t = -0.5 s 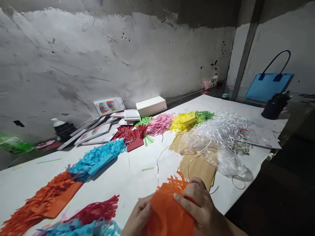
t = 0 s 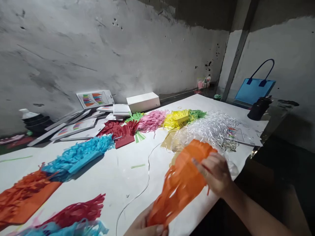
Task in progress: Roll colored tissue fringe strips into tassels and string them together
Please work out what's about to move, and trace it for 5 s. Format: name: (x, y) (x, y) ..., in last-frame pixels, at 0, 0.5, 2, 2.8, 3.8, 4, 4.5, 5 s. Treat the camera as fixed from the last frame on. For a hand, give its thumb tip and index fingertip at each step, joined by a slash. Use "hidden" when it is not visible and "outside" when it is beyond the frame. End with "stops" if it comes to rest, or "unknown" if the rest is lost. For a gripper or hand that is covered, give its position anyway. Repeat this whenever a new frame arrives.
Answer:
orange tissue fringe sheet: (182, 180) (149, 223) (156, 219) (158, 220) (158, 222) (158, 224) stops
right hand: (203, 170)/(191, 162) (166, 233)/(155, 223) (193, 208)/(185, 199) (169, 199)/(168, 203) (168, 214)/(167, 220) (169, 209)/(171, 214) (166, 211)/(166, 218) (167, 211)/(169, 219)

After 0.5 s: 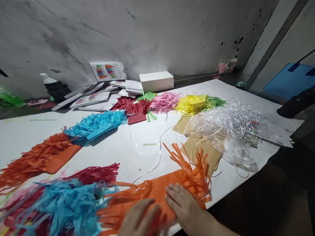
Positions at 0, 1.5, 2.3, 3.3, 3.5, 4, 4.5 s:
orange tissue fringe sheet: (158, 195) (165, 193) (167, 195) (167, 197) stops
right hand: (174, 207)/(165, 197) (206, 193)/(200, 184) (179, 180)/(178, 183) (178, 192)/(177, 197) (179, 188)/(181, 193) (176, 189)/(176, 195) (178, 190)/(178, 197)

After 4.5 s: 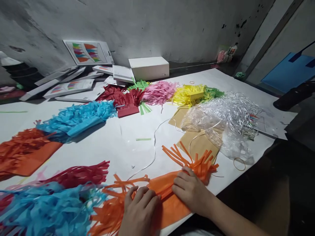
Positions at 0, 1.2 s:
left hand: (152, 208)/(160, 201) (153, 195)/(155, 197)

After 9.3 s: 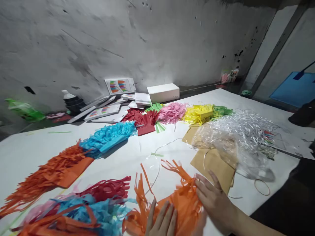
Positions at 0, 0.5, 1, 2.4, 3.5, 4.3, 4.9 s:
orange tissue fringe sheet: (175, 206) (177, 218) (184, 226) (176, 216) (175, 220) (179, 219) (179, 219)
left hand: (172, 220)/(177, 211) outside/(182, 222) outside/(177, 217) unknown
right hand: (202, 192)/(194, 191) outside/(189, 235) (230, 217)/(217, 204) (192, 203)/(191, 210) (185, 207)/(185, 212) (187, 208)/(187, 215) (190, 220)/(187, 218)

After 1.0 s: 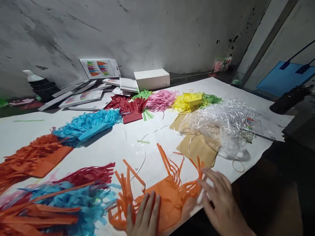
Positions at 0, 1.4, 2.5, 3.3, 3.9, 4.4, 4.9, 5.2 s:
orange tissue fringe sheet: (165, 203) (158, 195) (157, 199) (160, 198) (161, 197) (159, 199) (161, 195) (160, 196)
right hand: (205, 192)/(195, 182) (174, 184)/(173, 189) (167, 188)/(166, 192) (169, 188)/(168, 194) (171, 198)/(168, 196) (170, 192)/(168, 199) (172, 184)/(170, 187) (164, 190)/(167, 192)

